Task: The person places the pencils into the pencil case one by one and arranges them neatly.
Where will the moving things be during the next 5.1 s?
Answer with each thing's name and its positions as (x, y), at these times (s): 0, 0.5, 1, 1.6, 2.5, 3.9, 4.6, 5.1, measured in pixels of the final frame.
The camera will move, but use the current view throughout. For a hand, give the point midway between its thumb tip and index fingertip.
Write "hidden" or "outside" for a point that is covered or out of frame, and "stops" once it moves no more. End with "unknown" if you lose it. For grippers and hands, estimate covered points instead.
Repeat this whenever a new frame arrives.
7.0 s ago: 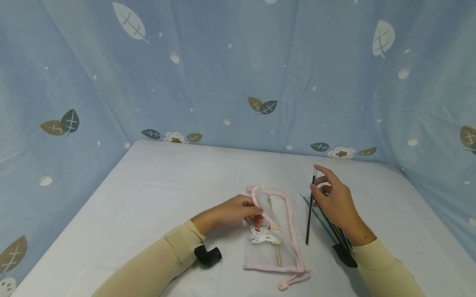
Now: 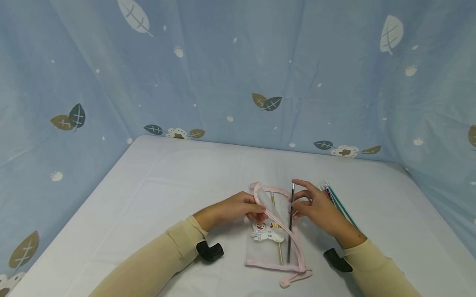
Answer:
black pencil: (291, 223) (289, 224) (289, 225) (289, 226) (286, 228) (282, 229) stops
right hand: (292, 193) (288, 198) (288, 199) (287, 200) (281, 201) (274, 203) (288, 198) (304, 193)

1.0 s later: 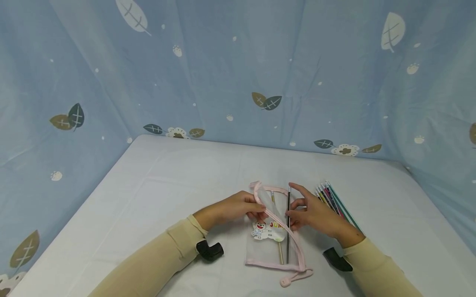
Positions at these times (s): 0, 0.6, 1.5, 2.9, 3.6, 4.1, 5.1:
right hand: (288, 199) (287, 199) (281, 200) (274, 202) (288, 198) (304, 193) (318, 193)

